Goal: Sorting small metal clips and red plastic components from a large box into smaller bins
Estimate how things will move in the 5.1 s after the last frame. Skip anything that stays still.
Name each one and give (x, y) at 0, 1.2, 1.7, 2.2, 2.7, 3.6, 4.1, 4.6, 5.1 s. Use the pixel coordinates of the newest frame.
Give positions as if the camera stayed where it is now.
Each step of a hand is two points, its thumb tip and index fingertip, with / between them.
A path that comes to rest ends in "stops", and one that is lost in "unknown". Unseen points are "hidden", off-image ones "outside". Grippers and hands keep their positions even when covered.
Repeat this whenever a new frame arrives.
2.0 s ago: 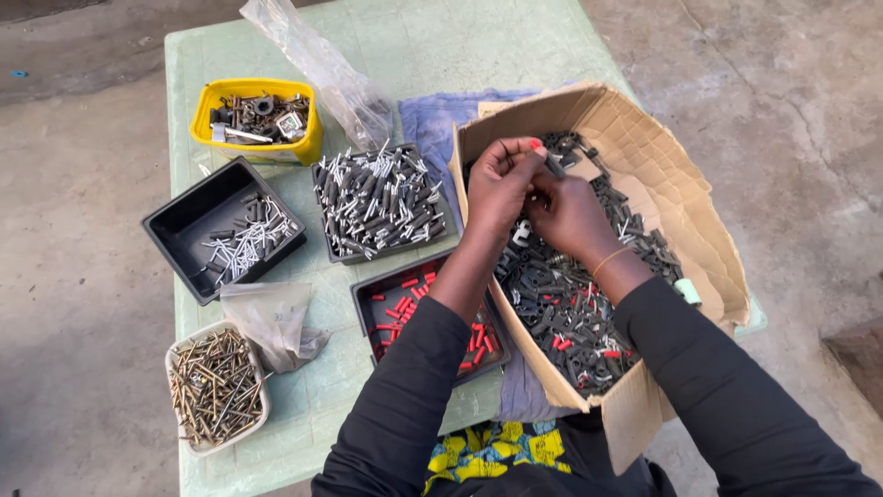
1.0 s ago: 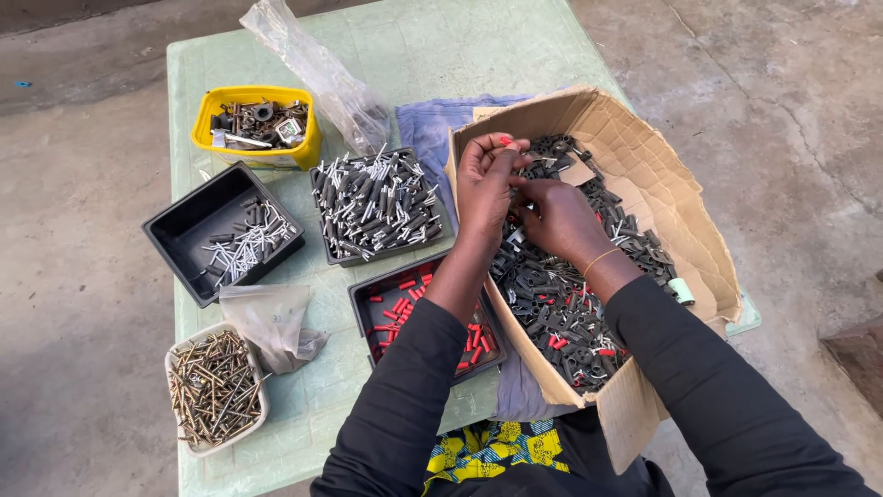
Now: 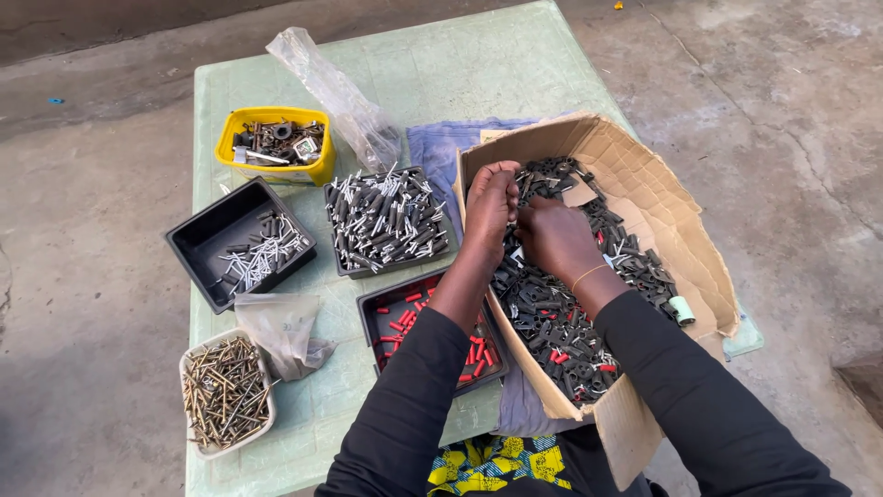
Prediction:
long metal screw: hidden hidden hidden hidden (517, 219) (604, 172) (614, 219) stops
left hand: (509, 173)/(516, 167) (494, 171)/(516, 168) (506, 177)/(509, 159) (505, 173)/(509, 158) (506, 171)/(510, 158) (553, 197)/(562, 220) (540, 211)/(560, 206) (538, 211)/(561, 208) (543, 212)/(568, 208)
right hand: (521, 230)/(525, 226) (527, 223)/(527, 219) (521, 228)/(520, 220) (521, 230)/(518, 222) (528, 224)/(525, 221) (625, 164)/(620, 164) (616, 223)/(613, 219) (615, 226)/(611, 224) (622, 215)/(619, 217)

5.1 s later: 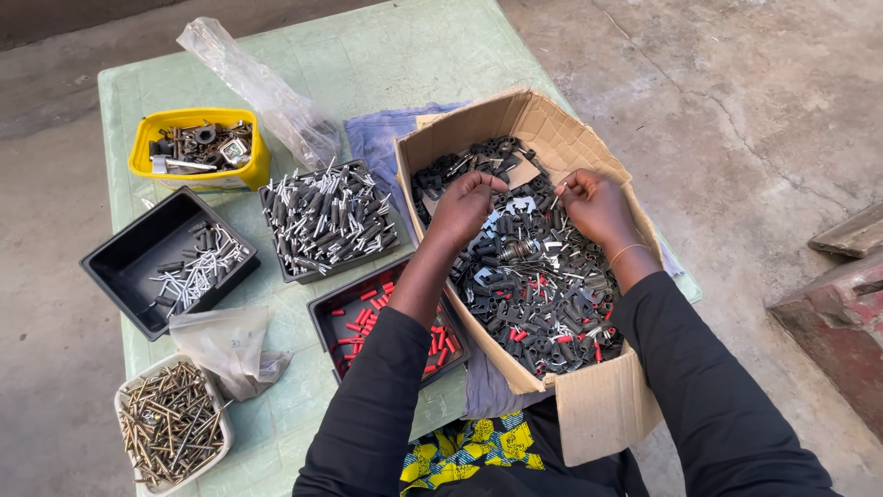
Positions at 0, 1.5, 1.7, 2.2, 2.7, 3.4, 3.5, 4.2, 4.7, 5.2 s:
handful of red plastic plugs: hidden hidden hidden (495, 219) (512, 213) hidden hidden hidden (491, 203) (488, 198)
long metal screw: (559, 195) hidden (565, 209) (542, 207) hidden hidden hidden hidden hidden (576, 211)
left hand: (482, 194)/(506, 187) (482, 193)/(505, 189) (484, 195)/(505, 192) (521, 238)/(518, 225) (517, 222)/(514, 225) (507, 197)/(512, 214) (507, 201)/(511, 217) (499, 199)/(511, 217) (512, 206)/(511, 207) (507, 195)/(508, 203)
right hand: (562, 189)/(560, 192) (557, 234)/(551, 225) (557, 226)/(558, 224) (510, 216)/(510, 212) (515, 213)/(507, 198) (557, 234)/(549, 225) (559, 234)/(551, 226) (548, 204)/(551, 196) (522, 207)/(525, 196) (551, 223)/(545, 215)

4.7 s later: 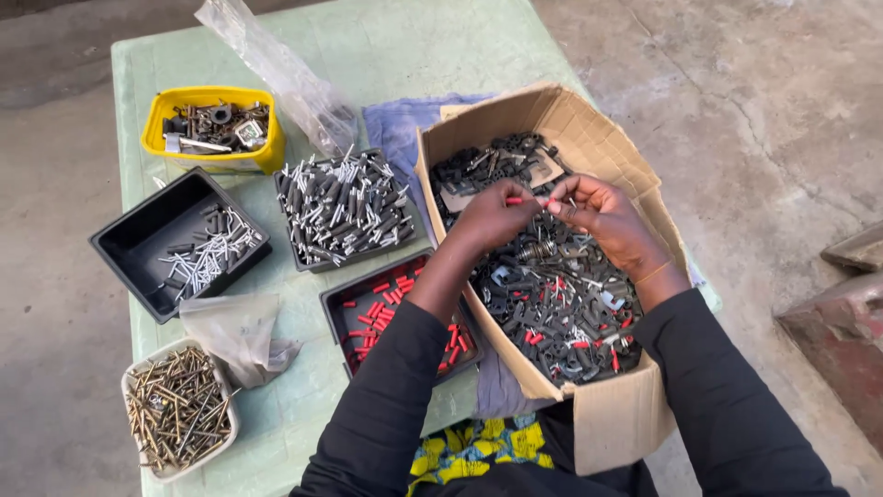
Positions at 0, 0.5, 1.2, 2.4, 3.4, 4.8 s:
long metal screw: hidden (602, 214) hidden (578, 195) hidden hidden
left hand: (538, 206)/(535, 206) (533, 194)/(533, 203) (519, 175)/(527, 186) (523, 158)/(528, 206) (513, 195)/(531, 186) (519, 197)/(536, 192)
right hand: (548, 208)/(551, 196) (575, 225)/(569, 216) (565, 287)/(562, 283) (525, 202)/(530, 177) (562, 292)/(553, 277) (563, 286)/(557, 280)

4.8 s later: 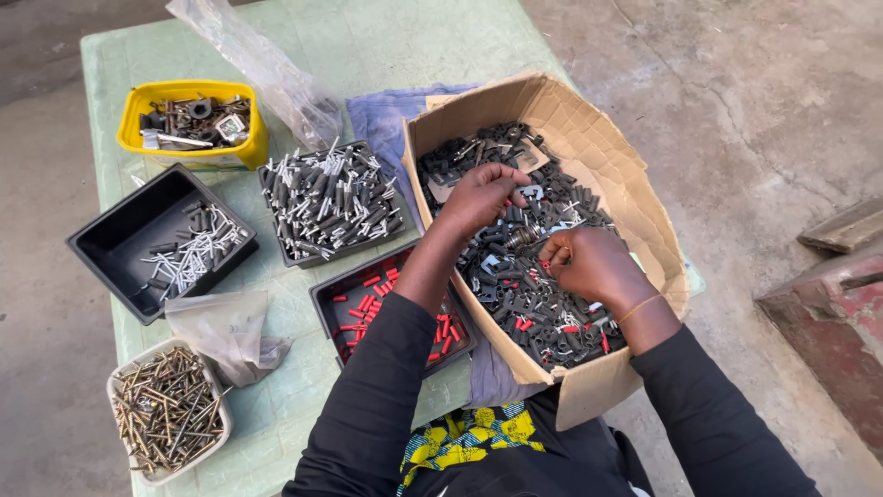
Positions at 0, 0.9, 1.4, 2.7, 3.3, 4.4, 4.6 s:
handful of red plastic plugs: hidden (521, 220) (515, 177) hidden hidden hidden hidden
left hand: (508, 185)/(525, 180) (535, 233)/(539, 234) (518, 177)/(519, 201) (524, 192)/(533, 195) (526, 195)/(533, 197) (524, 191)/(525, 205) (523, 193)/(523, 208)
right hand: (554, 272)/(547, 267) (569, 216)/(544, 187) (592, 252)/(574, 247) (534, 289)/(525, 280) (534, 275)/(524, 264) (514, 288)/(518, 288) (520, 278)/(523, 272)

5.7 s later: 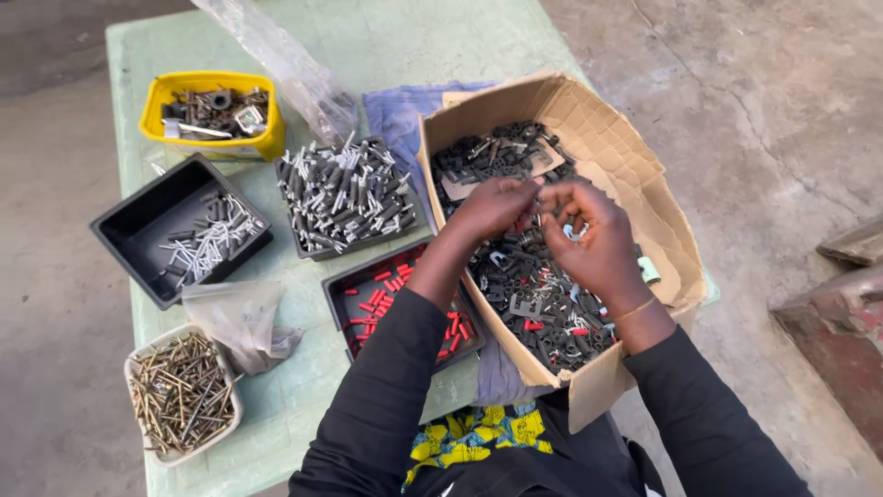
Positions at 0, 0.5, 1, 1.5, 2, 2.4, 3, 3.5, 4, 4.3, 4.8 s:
handful of red plastic plugs: (521, 221) (506, 181) (503, 188) (478, 216) (428, 316) hidden hidden hidden hidden hidden hidden
left hand: (534, 180)/(534, 212) (513, 127)/(519, 165) (517, 153)/(526, 165) (486, 167)/(496, 195) (460, 308)/(458, 299) (547, 179)/(550, 159) (523, 232)/(525, 218) (525, 234)/(526, 224) (518, 226)/(522, 224) (519, 226)/(514, 230) (515, 238)/(528, 230)
right hand: (540, 220)/(537, 193) (536, 278)/(531, 256) (574, 201)/(570, 184) (546, 234)/(544, 200) (560, 242)/(558, 231) (550, 240)/(547, 220) (582, 224)/(573, 208) (562, 259)/(562, 252) (558, 256)/(563, 249) (581, 225)/(586, 218) (548, 234)/(552, 223)

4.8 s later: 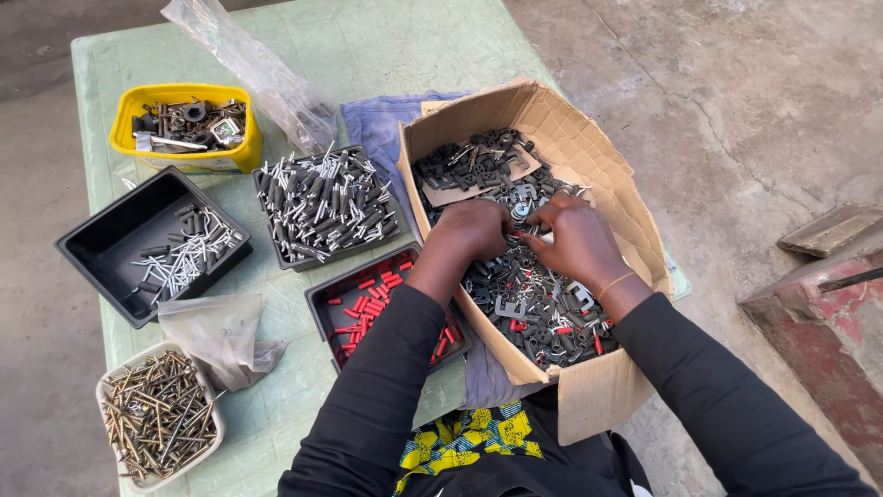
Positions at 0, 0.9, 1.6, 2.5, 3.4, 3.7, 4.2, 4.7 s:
few red plastic plugs: hidden (558, 197) hidden (533, 237) (537, 234) (541, 229) (548, 221) (547, 258)
left hand: (496, 243)/(509, 235) (503, 240)/(501, 235) (501, 247)/(508, 242) (502, 242)/(505, 240) (498, 229)/(484, 223) (497, 227)/(484, 225) (503, 232)/(514, 236) (508, 249)/(505, 244)
right hand: (528, 238)/(532, 227) (572, 197)/(565, 197) (552, 237)/(540, 225) (538, 244)/(537, 235) (516, 247)/(511, 239) (498, 247)/(503, 239) (553, 217)/(539, 208) (519, 288)/(531, 272)

